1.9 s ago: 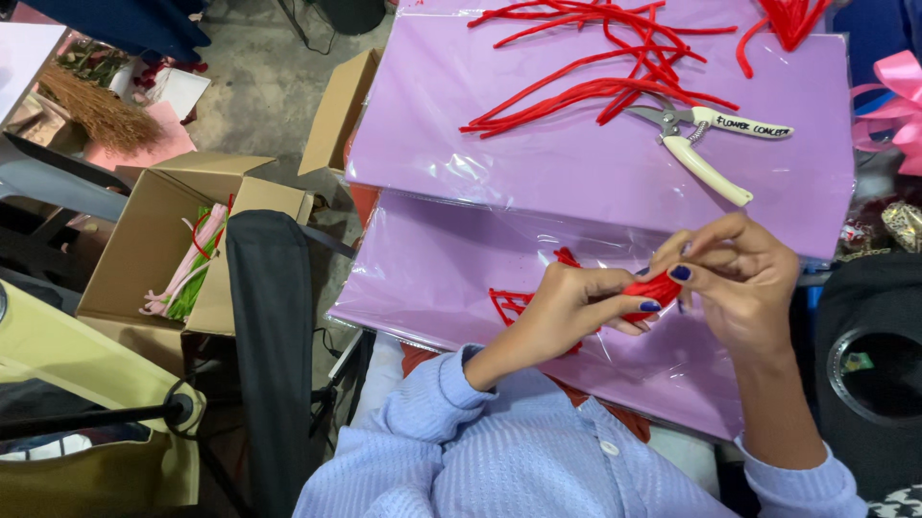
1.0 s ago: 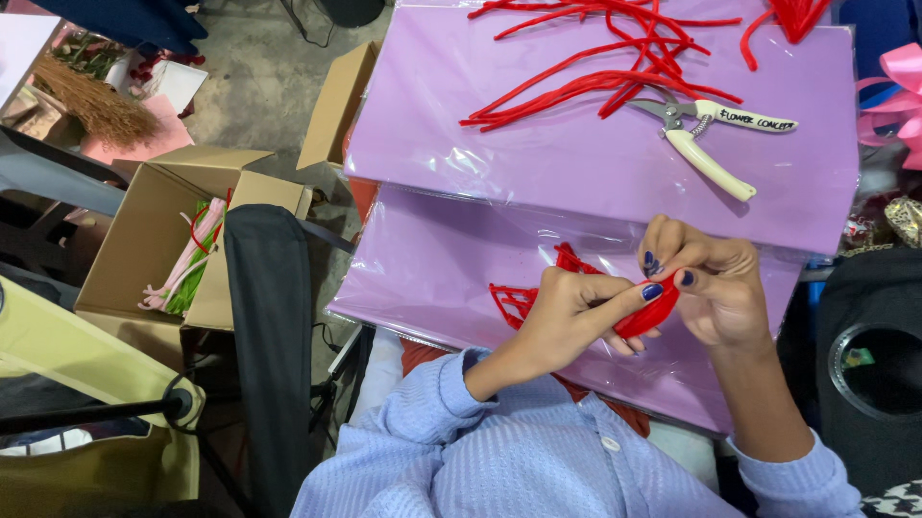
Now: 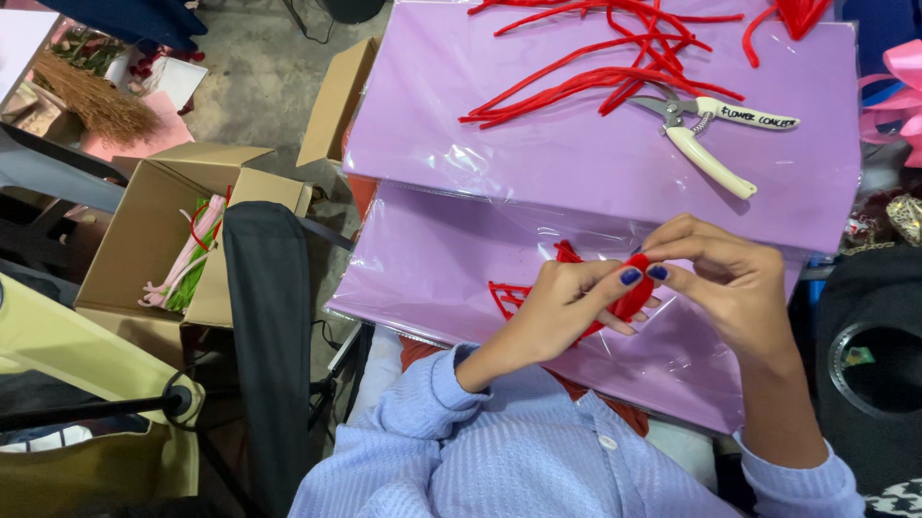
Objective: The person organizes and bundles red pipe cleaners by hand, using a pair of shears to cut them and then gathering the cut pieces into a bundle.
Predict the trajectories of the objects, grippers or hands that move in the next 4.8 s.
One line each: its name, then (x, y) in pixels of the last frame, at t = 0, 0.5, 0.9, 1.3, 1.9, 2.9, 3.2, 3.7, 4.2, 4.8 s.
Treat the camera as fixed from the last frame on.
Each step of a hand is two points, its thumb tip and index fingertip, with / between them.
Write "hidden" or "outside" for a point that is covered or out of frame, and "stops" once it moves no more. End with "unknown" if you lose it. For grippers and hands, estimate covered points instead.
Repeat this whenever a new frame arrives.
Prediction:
red pipe cleaner petal: (632, 291) (680, 294) (677, 282) (663, 275) (666, 276) (676, 282) (649, 272) (599, 303) stops
pair of red pipe cleaners: (576, 75) (576, 75) (576, 75) (576, 75) (576, 75) (576, 75) (576, 75) (576, 75) (593, 59) (646, 97)
long red pipe cleaner: hidden hidden hidden hidden hidden hidden hidden hidden (613, 76) (556, 91)
left hand: (629, 276)/(648, 279) (650, 310)/(671, 296) (676, 317)/(681, 322) (666, 304)/(655, 317) (663, 302)/(636, 308) (675, 306)/(641, 309) (650, 289)/(627, 282) (522, 139)/(521, 106) (500, 97)/(491, 103) (581, 185)/(585, 179)
right hand: (656, 271)/(643, 258) (703, 255)/(684, 253) (716, 260)/(672, 248) (659, 277)/(643, 262) (680, 265)/(656, 263) (687, 253)/(669, 270) (668, 244)/(648, 245) (646, 248)/(638, 248) (607, 300)/(594, 285) (649, 225)/(631, 182)

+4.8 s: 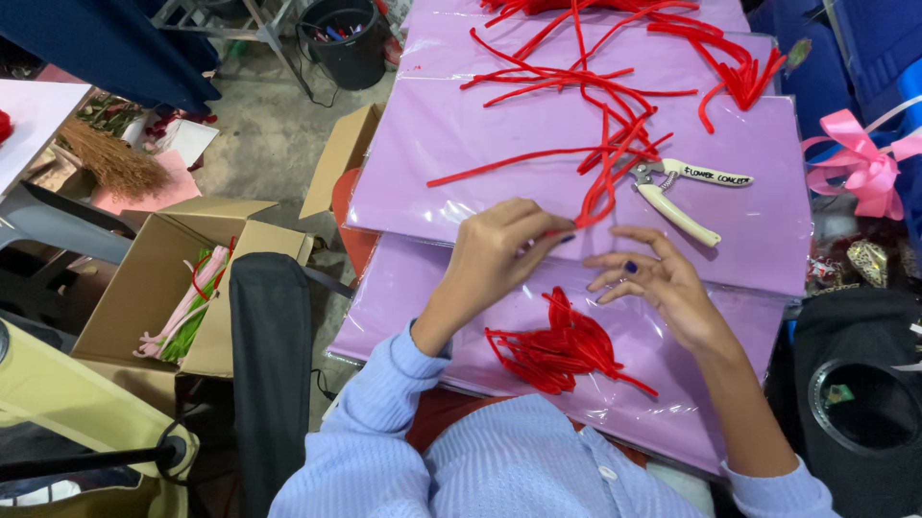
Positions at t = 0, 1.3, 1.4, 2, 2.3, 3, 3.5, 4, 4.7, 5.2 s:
long red pipe cleaner: (606, 170) (669, 250) (703, 247) (742, 261) (709, 264) (673, 268) (676, 271) (659, 278) (648, 280) (648, 279)
pair of red pipe cleaners: (612, 161) (598, 173) (607, 164) (573, 156) stops
long red pipe cleaner: (540, 154) (606, 176) (623, 179) (621, 199) stops
left hand: (565, 232)/(568, 226) (518, 189)/(523, 191) (512, 175)/(516, 178) (604, 279)/(605, 220) (556, 247)/(581, 254) (515, 252)/(521, 249) (396, 238)/(370, 242) (375, 235)/(376, 242) (372, 234)/(371, 237) (414, 217)/(418, 214)
right hand: (629, 267)/(612, 229) (673, 241)/(668, 229) (707, 239)/(709, 222) (776, 251)/(761, 231) (759, 244)/(733, 219) (774, 250)/(775, 203) (763, 252)/(749, 215) (760, 250)/(740, 227) (736, 253)/(713, 241) (772, 252)/(745, 234)

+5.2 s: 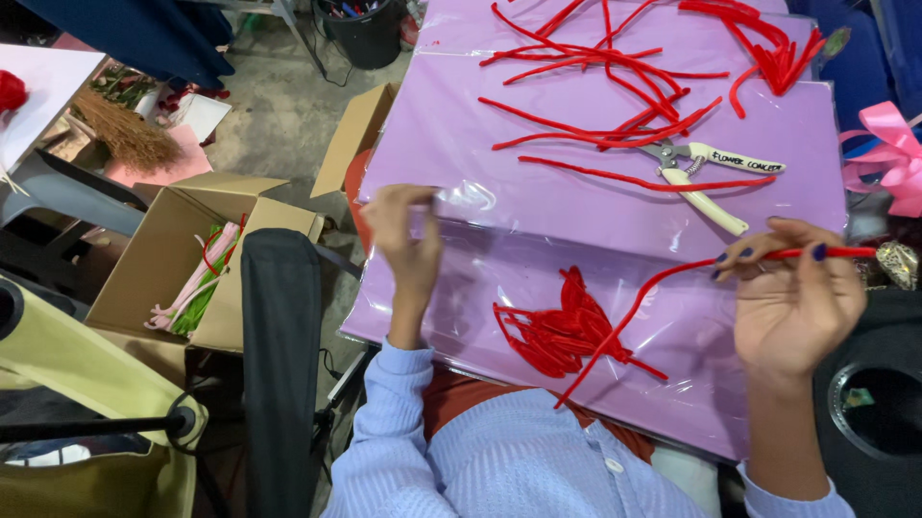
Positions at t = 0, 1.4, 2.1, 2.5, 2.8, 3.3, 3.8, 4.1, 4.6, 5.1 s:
long red pipe cleaner: (670, 270) (655, 292) (621, 330) (614, 338) (612, 343) (607, 398) (620, 440) (641, 403) (680, 365) (698, 357)
left hand: (430, 199)/(435, 196) (596, 293)/(594, 309) (544, 242)/(561, 235) (521, 237)/(508, 228) (500, 226)/(541, 230) (617, 307)/(637, 289) (631, 329)/(647, 307) (589, 269)/(600, 270) (541, 18)/(545, 27) (564, 3)/outside
right hand: (805, 246)/(776, 227) (743, 255)/(732, 246) (722, 332)/(691, 307) (678, 313)/(651, 300) (690, 296)/(662, 270) (643, 327)/(651, 315) (638, 329)/(669, 323) (634, 319)/(638, 296) (644, 309)/(623, 298) (648, 301)/(625, 305)

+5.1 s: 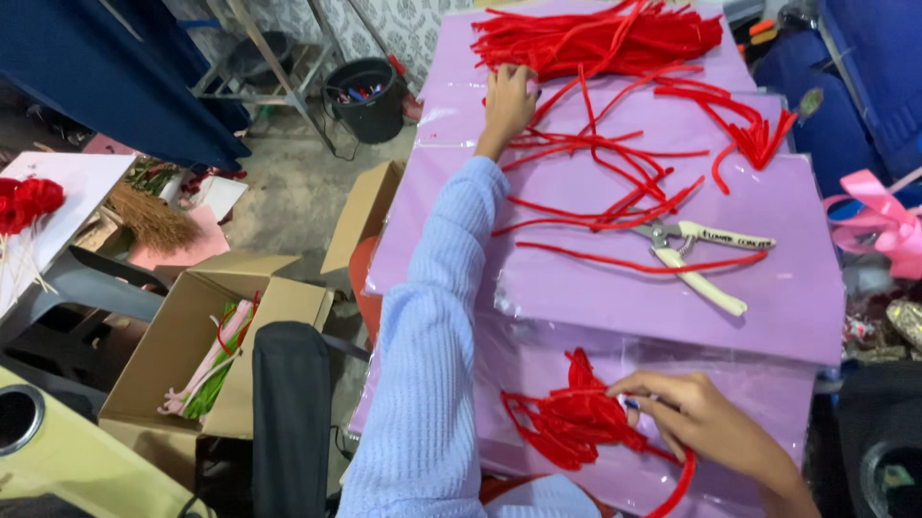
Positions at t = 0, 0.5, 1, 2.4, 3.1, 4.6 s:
long red pipe cleaner: (689, 460) (681, 438) (676, 454) (664, 503) (649, 434) (685, 389)
large bundle of red pipe cleaners: (605, 43) (595, 31) (595, 39) (609, 144) (590, 160) (595, 168)
left hand: (536, 87)/(535, 72) (553, 74)/(540, 27) (546, 53)/(544, 23) (492, 152)/(495, 130) (473, 230)/(463, 206) (449, 174)/(480, 146)
right hand: (634, 398)/(612, 400) (620, 388)/(595, 395) (619, 395)/(591, 400) (601, 438)/(565, 445) (612, 381)/(588, 371) (667, 352)/(660, 320)

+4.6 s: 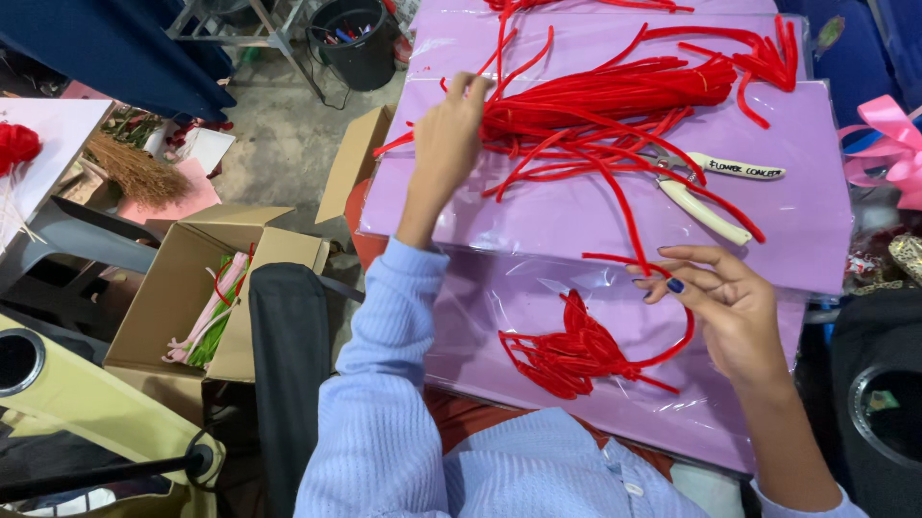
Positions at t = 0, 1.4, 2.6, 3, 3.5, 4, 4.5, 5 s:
long red pipe cleaner: (690, 319) (785, 299) (742, 336) (680, 349) (660, 352) (630, 397) (619, 406) (581, 319)
left hand: (455, 119)/(485, 88) (618, 169)/(619, 167) (641, 351)/(671, 300) (567, 342)/(588, 334) (547, 277)/(560, 259) (584, 306)/(602, 289) (593, 309)/(610, 294) (485, 251)/(511, 255)
right hand: (673, 284)/(667, 254) (837, 254)/(846, 238) (808, 301)/(821, 221) (774, 312)/(783, 275) (683, 329)/(670, 300) (648, 334)/(617, 302) (652, 340)/(611, 326) (606, 358)/(616, 346)

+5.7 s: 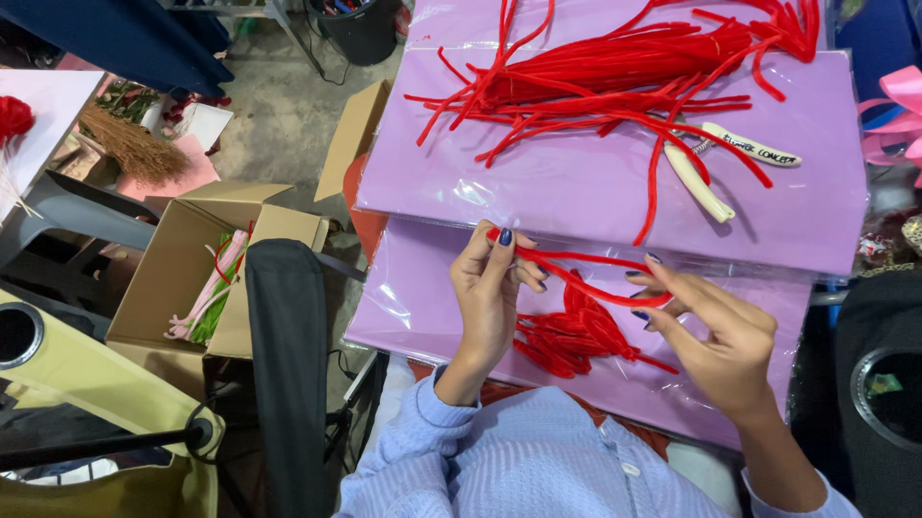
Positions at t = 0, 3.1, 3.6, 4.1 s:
long red pipe cleaner: (605, 288) (640, 421) (557, 343) (597, 267)
left hand: (507, 237)/(525, 251) (642, 434)/(654, 446) (523, 287)/(551, 314) (619, 302)/(642, 289)
right hand: (642, 303)/(656, 261) (729, 448)/(724, 448) (570, 366)/(561, 326) (615, 321)/(607, 340)

